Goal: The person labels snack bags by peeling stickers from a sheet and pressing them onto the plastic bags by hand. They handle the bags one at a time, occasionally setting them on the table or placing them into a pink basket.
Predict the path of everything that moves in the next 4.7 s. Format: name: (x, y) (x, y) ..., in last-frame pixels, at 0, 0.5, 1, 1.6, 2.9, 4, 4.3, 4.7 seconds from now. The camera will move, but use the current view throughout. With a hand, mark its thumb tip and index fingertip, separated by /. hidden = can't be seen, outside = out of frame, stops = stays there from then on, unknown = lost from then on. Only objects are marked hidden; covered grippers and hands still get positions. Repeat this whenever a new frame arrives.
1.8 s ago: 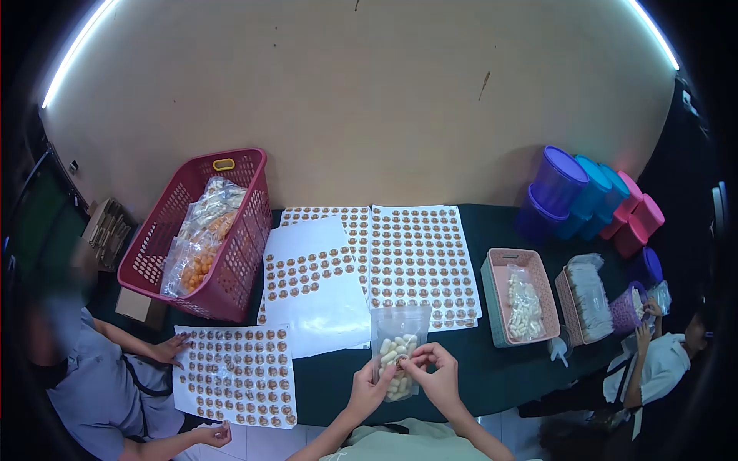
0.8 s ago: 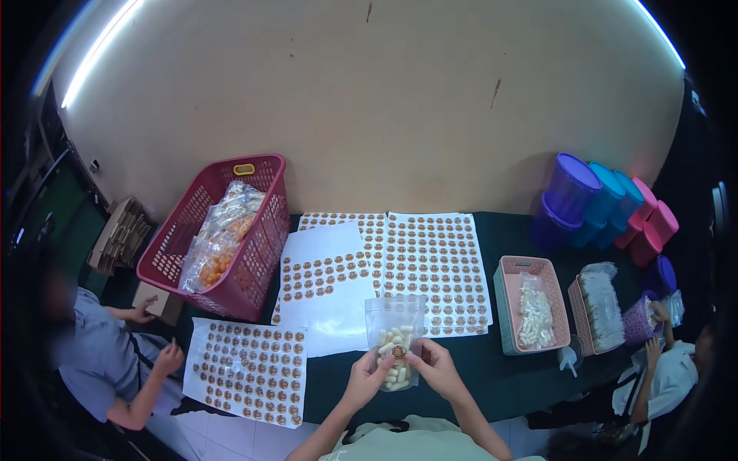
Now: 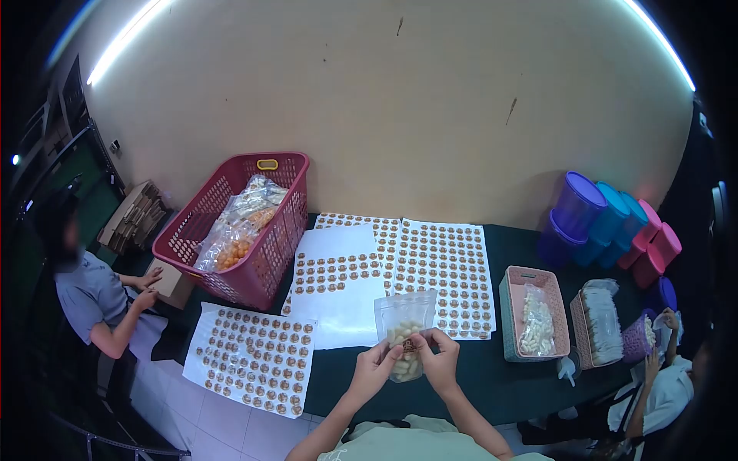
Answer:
clear bag of white snacks: (405, 337) (403, 351) (392, 361) (372, 364) (394, 315) (354, 358) (373, 355) (423, 327)
round brown sticker: (408, 345) hidden hidden hidden hidden hidden (384, 364) (425, 334)
left hand: (399, 349)/(400, 346) (397, 366)/(393, 370) (386, 363)/(380, 363) (352, 345)/(361, 344) (395, 348)/(390, 322) (326, 314)/(332, 321) (361, 315)/(371, 320) (388, 356)/(395, 349)
right hand: (413, 337)/(419, 341) (406, 355)/(410, 362) (389, 370)/(394, 367) (369, 376)/(377, 372) (389, 333)/(388, 336) (415, 379)/(409, 371) (405, 392)/(389, 381) (409, 359)/(401, 354)

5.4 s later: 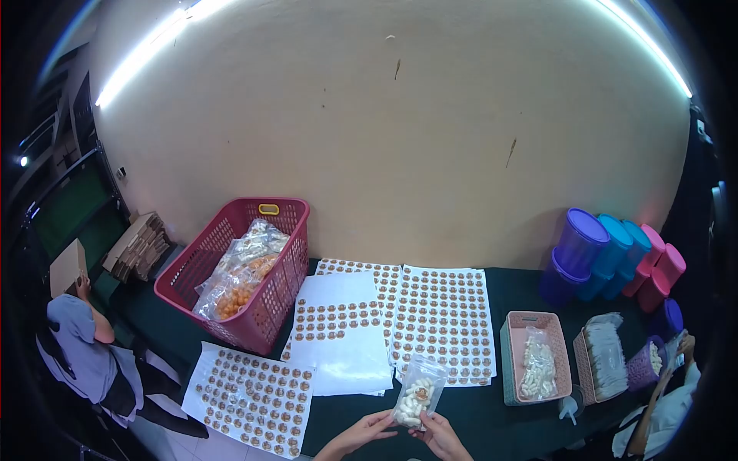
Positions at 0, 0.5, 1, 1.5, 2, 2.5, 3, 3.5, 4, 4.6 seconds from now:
clear bag of white snacks: (420, 393) (414, 371) hidden hidden hidden hidden hidden hidden hidden hidden
clear bag of white snacks: (537, 370) (537, 370) (537, 370) (537, 370) (539, 362) (493, 362) (363, 409) (327, 420) (338, 416) (352, 407)
round brown sticker: (422, 394) (411, 371) hidden hidden hidden hidden hidden hidden hidden hidden
left hand: (391, 418)/(401, 413) (388, 397)/(392, 400) (306, 299)/(298, 291) (376, 422)/(368, 404) (373, 419)/(367, 404) (383, 415)/(371, 403) (364, 413)/(367, 410) (331, 424)/(332, 421) (341, 421)/(342, 418) (356, 413)/(356, 410)
right hand: (422, 415)/(414, 415) (433, 406)/(427, 409) (463, 407)/(458, 412) (510, 379)/(507, 378) (520, 388)/(542, 378) (487, 383)/(509, 367) (396, 404)/(404, 392) (406, 369)/(408, 367) stops

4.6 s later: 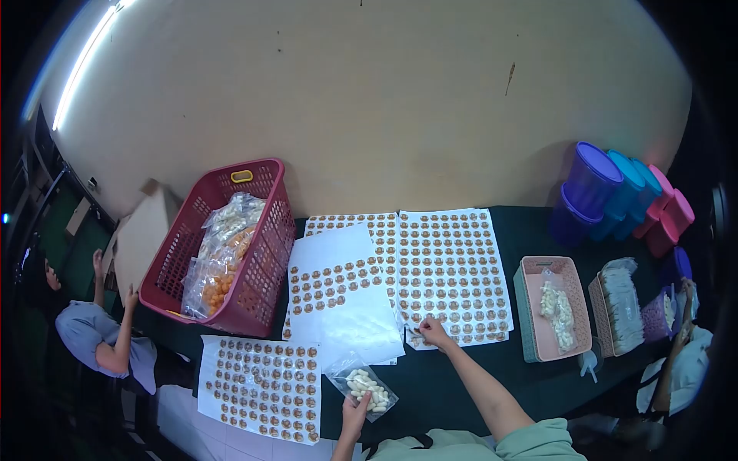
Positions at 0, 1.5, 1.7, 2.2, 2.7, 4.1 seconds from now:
clear bag of white snacks: (363, 387) (416, 382) (418, 382) (417, 385) (416, 384) (395, 371)
round brown sticker: (422, 327) (419, 389) (419, 390) (422, 390) (417, 389) (408, 381)
left hand: (368, 393)/(368, 388) (420, 400)/(416, 383) (423, 403)/(416, 384) (419, 401)/(414, 386) (417, 400)/(414, 382) (390, 382)/(398, 379)
right hand: (418, 329)/(419, 330) (426, 384)/(430, 365) (425, 386)/(430, 367) (428, 388)/(431, 370) (425, 390)/(431, 374) (422, 399)/(422, 394)

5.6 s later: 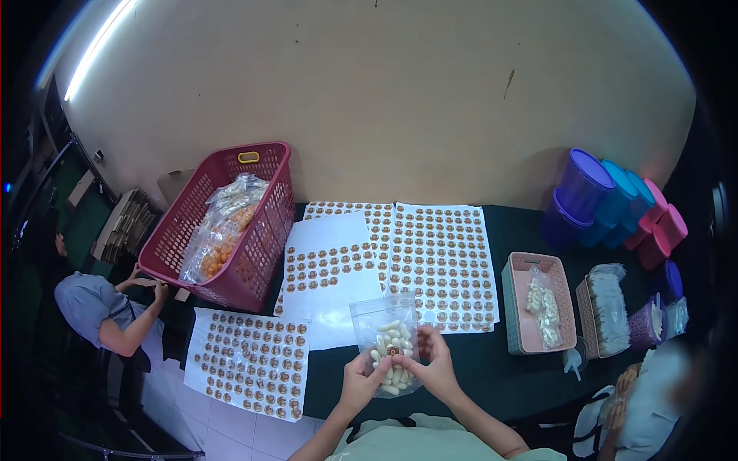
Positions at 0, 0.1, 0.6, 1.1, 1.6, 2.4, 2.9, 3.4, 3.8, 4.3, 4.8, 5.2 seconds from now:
clear bag of white snacks: (389, 345) (391, 344) (392, 345) (399, 347) (404, 341) (394, 333) (399, 331) (401, 335) (394, 340) (386, 347) (378, 356) (369, 358)
round brown sticker: (393, 353) (396, 353) (397, 355) (401, 356) (409, 350) (395, 342) (405, 339) (405, 345) hidden hidden hidden hidden
left hand: (388, 360)/(388, 348) (390, 360)/(391, 347) (389, 351)/(392, 348) (390, 355)/(396, 352) (400, 359)/(399, 346) (385, 338)/(389, 340) (396, 347)/(396, 336) (398, 356)/(397, 339) (388, 345)/(391, 339) (383, 358)/(382, 349) (374, 365)/(376, 361) (354, 357)/(366, 349)
right hand: (401, 351)/(413, 336) (400, 357)/(404, 342) (394, 361)/(405, 350) (411, 358)/(413, 354) (412, 340)/(419, 346) (403, 344)/(411, 342) (411, 338)/(415, 336) (406, 334)/(415, 338) (396, 350)/(403, 343) (389, 358)/(392, 350) (379, 370)/(380, 357) (363, 372)/(366, 360)

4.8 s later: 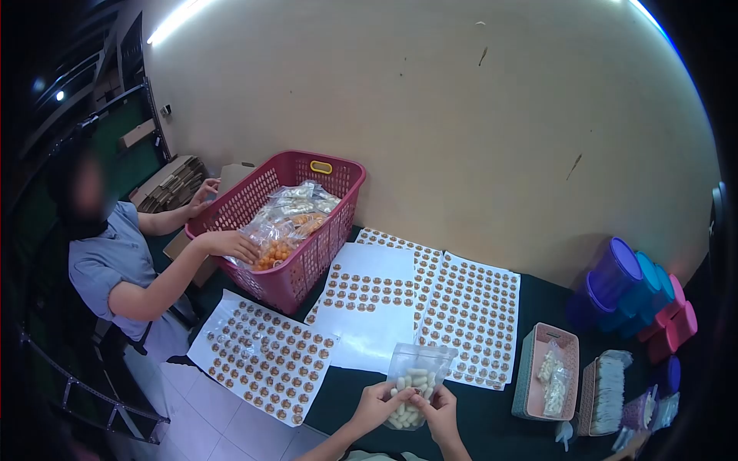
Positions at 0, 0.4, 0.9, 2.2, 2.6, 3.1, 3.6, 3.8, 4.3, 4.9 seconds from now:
clear bag of white snacks: (415, 385) (406, 385) (363, 373) (366, 335) (337, 358) (321, 348) (321, 393) (327, 389) (356, 366) (361, 368)
round brown sticker: hidden hidden (360, 379) hidden hidden hidden (327, 395) (333, 395) (360, 371) (364, 362)
left hand: (411, 392)/(410, 389) (396, 381)/(405, 376) (350, 338)/(363, 345) (358, 357)/(361, 341) (340, 342)/(340, 344) (303, 315)/(311, 329) (337, 347)/(348, 347) (320, 349)/(344, 347) (334, 393)/(337, 395) (347, 390)/(350, 379)
right hand: (414, 397)/(416, 386) (396, 396)/(399, 387) (358, 387)/(366, 376) (355, 351)/(361, 350) (337, 357)/(347, 360) (350, 393)/(354, 396) (339, 423)/(333, 421) (336, 426)/(334, 422) (352, 402)/(351, 402) (365, 409)/(362, 411)

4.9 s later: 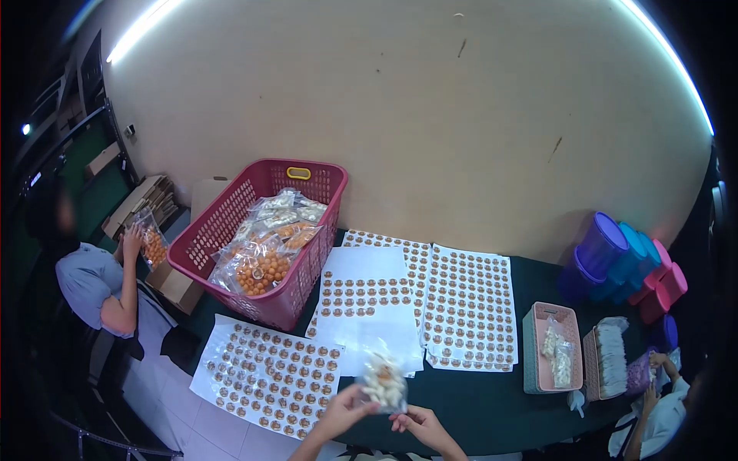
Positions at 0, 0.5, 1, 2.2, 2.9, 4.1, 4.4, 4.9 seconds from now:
clear bag of white snacks: (562, 365) (562, 365) (562, 365) (540, 356) (405, 393) (369, 365) (381, 364) (404, 366)
round brown sticker: hidden hidden hidden hidden hidden (446, 353) (427, 349) (410, 371)
left hand: (375, 403)/(374, 391) (291, 246)/(283, 240) (431, 418)/(406, 398) (440, 412)/(426, 402) (405, 393)/(416, 393) (366, 366)/(370, 365) (375, 365)/(381, 364) (396, 368)/(404, 370)
right hand: (397, 418)/(392, 420) (466, 405)/(463, 406) (551, 384)/(546, 394) (540, 377)/(546, 363) (423, 414)/(420, 419) (446, 353)/(449, 354) (433, 348)/(433, 347) (417, 370)/(420, 360)

